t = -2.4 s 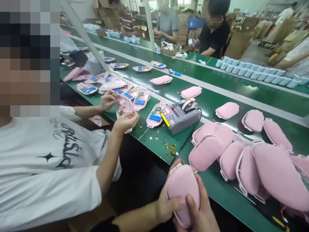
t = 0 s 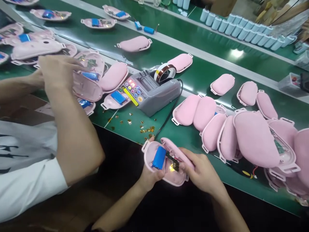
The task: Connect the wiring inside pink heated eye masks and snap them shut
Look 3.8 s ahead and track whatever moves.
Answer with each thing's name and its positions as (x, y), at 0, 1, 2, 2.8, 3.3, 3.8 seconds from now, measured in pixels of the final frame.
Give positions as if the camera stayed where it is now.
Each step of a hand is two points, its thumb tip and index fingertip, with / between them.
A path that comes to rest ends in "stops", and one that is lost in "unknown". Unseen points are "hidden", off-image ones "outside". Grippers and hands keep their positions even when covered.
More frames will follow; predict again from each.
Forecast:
right hand: (176, 164)/(173, 150) (185, 171)/(182, 169) (174, 163)/(167, 156) (173, 162)/(170, 163) (172, 168)/(168, 169) (171, 170)/(170, 171)

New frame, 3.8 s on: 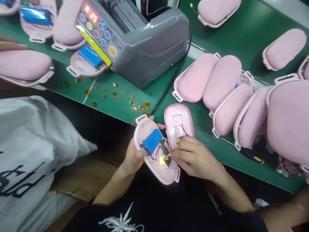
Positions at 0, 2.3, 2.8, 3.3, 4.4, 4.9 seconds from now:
pink heated eye mask: (162, 148) (170, 146) (165, 151) (182, 152) (171, 148) (167, 152)
right hand: (171, 156)/(170, 156) (175, 158)/(173, 159) (174, 160)/(173, 159) (181, 163)/(179, 165) (174, 160)/(181, 154) (188, 149)/(194, 135)

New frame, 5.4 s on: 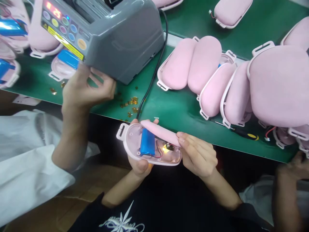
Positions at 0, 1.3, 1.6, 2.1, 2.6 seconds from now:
pink heated eye mask: (154, 143) (167, 155) (168, 152) (173, 150) (182, 159)
left hand: (143, 162)/(137, 121) (163, 177)/(169, 128) (167, 181)/(157, 126) (177, 176)/(167, 131) (194, 189)/(186, 137)
right hand: (179, 147)/(181, 143) (192, 183)/(179, 139) (189, 180)/(177, 137) (191, 149)/(189, 134) (185, 146)/(175, 139)

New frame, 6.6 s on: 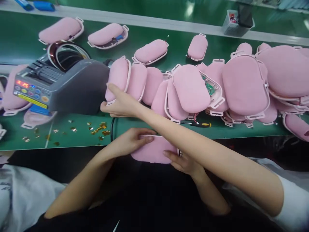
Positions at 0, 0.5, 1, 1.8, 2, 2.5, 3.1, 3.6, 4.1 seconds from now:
pink heated eye mask: (154, 150) (155, 144) (157, 142) (158, 138) (158, 136) (157, 137) (162, 138) (193, 21) (202, 50)
pink heated eye mask: (151, 52) (151, 52) (151, 52) (151, 52) (151, 52) (151, 52) (151, 52) (151, 52) (165, 41)
left hand: (155, 137)/(157, 135) (157, 149)/(158, 142) (147, 149)/(149, 141) (153, 141)/(156, 139) (154, 137)/(156, 135) (152, 136)/(153, 139) (127, 144)/(118, 140) (135, 121)/(141, 119) (142, 124)/(146, 121)

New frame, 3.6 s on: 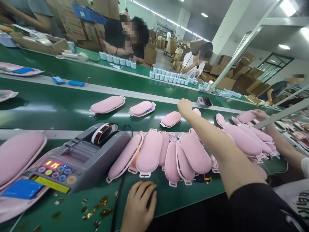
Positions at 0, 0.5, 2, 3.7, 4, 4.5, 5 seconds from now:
pink heated eye mask: (187, 111) (191, 121) stops
pink heated eye mask: (171, 119) (172, 119) outside outside outside outside outside
left hand: (152, 190)/(157, 185) (153, 191)/(158, 186) outside outside/(141, 221) outside/(144, 225) outside/(145, 223) outside/(145, 226)
right hand: (177, 109)/(179, 104) (180, 122)/(171, 113) outside/(159, 201) unknown

